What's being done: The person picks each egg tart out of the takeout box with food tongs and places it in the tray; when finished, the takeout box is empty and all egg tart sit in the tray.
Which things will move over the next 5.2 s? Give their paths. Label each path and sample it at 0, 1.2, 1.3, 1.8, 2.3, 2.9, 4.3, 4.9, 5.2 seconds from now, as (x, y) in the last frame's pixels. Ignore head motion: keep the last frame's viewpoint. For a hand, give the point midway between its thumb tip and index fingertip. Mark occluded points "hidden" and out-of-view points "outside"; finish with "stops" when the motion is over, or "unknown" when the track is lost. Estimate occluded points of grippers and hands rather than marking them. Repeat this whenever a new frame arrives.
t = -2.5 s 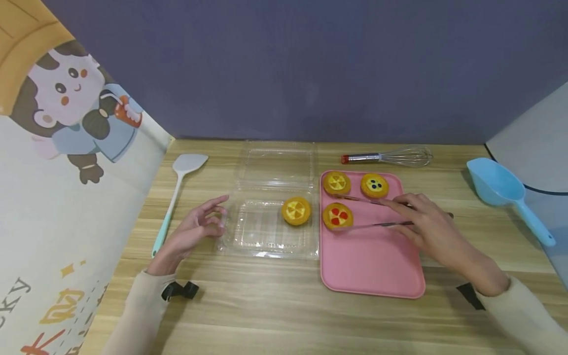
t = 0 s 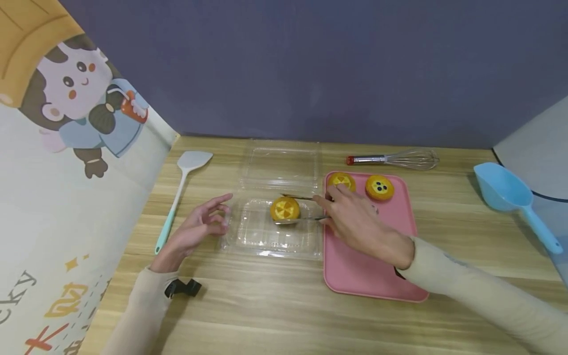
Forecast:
egg tart with yellow fruit pieces: (285, 210) (282, 210) (282, 210) (288, 202) (331, 191) (372, 203) (382, 221) stops
metal food tongs: (319, 209) (317, 208) (317, 208) (328, 206) (366, 205) (410, 219) (420, 236) (431, 231) (445, 221)
right hand: (322, 210) (319, 211) (319, 211) (332, 211) (379, 210) (422, 228) (433, 244) (444, 242) (460, 232)

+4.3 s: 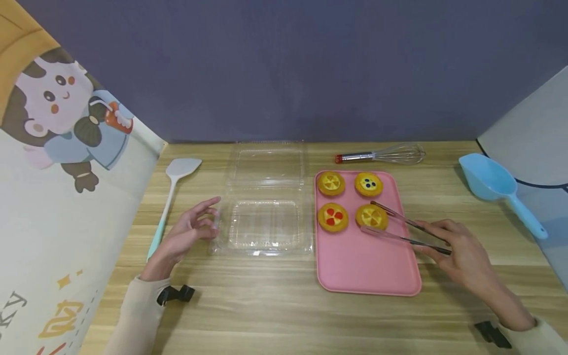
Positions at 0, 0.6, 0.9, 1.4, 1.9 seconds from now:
metal food tongs: (409, 231) (419, 225) (433, 214) (455, 214) (450, 217)
right hand: (422, 237) (432, 235) (447, 224) (470, 221) (465, 225)

